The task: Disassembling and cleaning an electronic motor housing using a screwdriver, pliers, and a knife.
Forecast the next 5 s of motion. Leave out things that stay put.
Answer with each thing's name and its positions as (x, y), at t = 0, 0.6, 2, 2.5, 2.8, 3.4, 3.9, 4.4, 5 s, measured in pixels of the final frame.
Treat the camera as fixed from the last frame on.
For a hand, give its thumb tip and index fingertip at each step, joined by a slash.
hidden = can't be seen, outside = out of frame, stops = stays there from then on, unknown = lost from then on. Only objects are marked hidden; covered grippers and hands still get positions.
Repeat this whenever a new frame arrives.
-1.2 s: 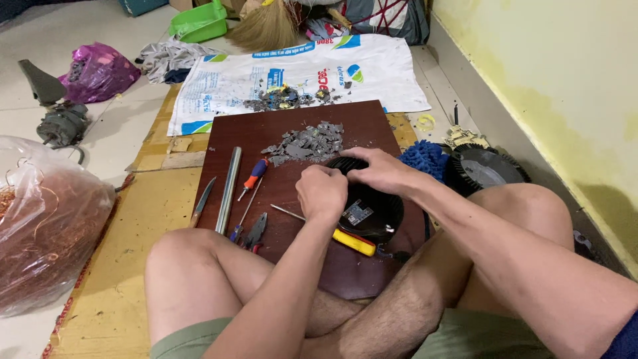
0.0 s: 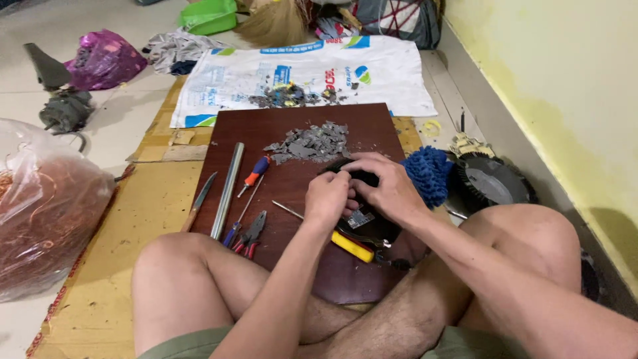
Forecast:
black finned motor housing: (365, 207) (364, 208) (358, 196) (355, 203) (359, 203) (390, 218) (367, 201) (361, 209) (359, 209)
yellow and red handled screwdriver: (335, 237) (335, 237) (335, 237) (335, 237) (335, 237) (315, 240) (314, 236) (305, 258) (294, 272)
left hand: (347, 179)/(353, 186) (341, 174)/(347, 184) (394, 201)/(330, 188) (392, 213)/(345, 192) (335, 250)/(330, 239) (324, 256)/(308, 244) (327, 245)/(319, 246) (315, 260)/(311, 275) (307, 282)/(300, 267)
right hand: (353, 184)/(343, 168) (348, 178)/(346, 173) (540, 164)/(537, 164) (338, 183)/(355, 157) (345, 191)/(351, 159) (382, 191)/(394, 169) (376, 193)/(381, 155) (336, 197)/(355, 162) (336, 195)/(356, 169)

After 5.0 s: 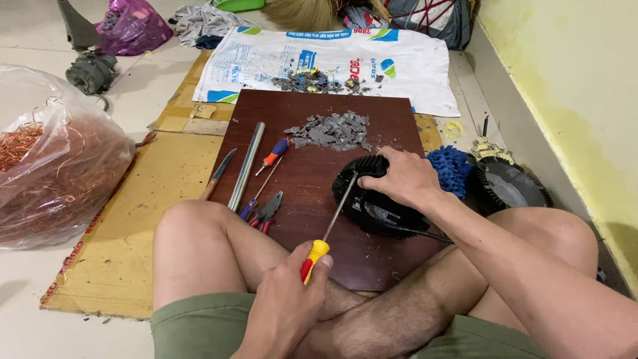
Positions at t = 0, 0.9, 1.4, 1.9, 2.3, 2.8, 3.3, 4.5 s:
black finned motor housing: (380, 197) (378, 198) (380, 198) (393, 177) (395, 180) stops
yellow and red handled screwdriver: (320, 247) (321, 249) (318, 245) (338, 215) (350, 214) (353, 214) (358, 218) (350, 216)
left hand: (327, 261)/(319, 247) (328, 262)/(320, 248) (323, 254)/(314, 260) (333, 209)/(343, 227) (342, 213)/(354, 229) (356, 200)/(361, 226) (374, 220)/(359, 233) (362, 216)/(350, 229)
right hand: (359, 181)/(379, 159) (359, 182)/(381, 161) (361, 180)/(382, 158) (380, 163)/(396, 144) stops

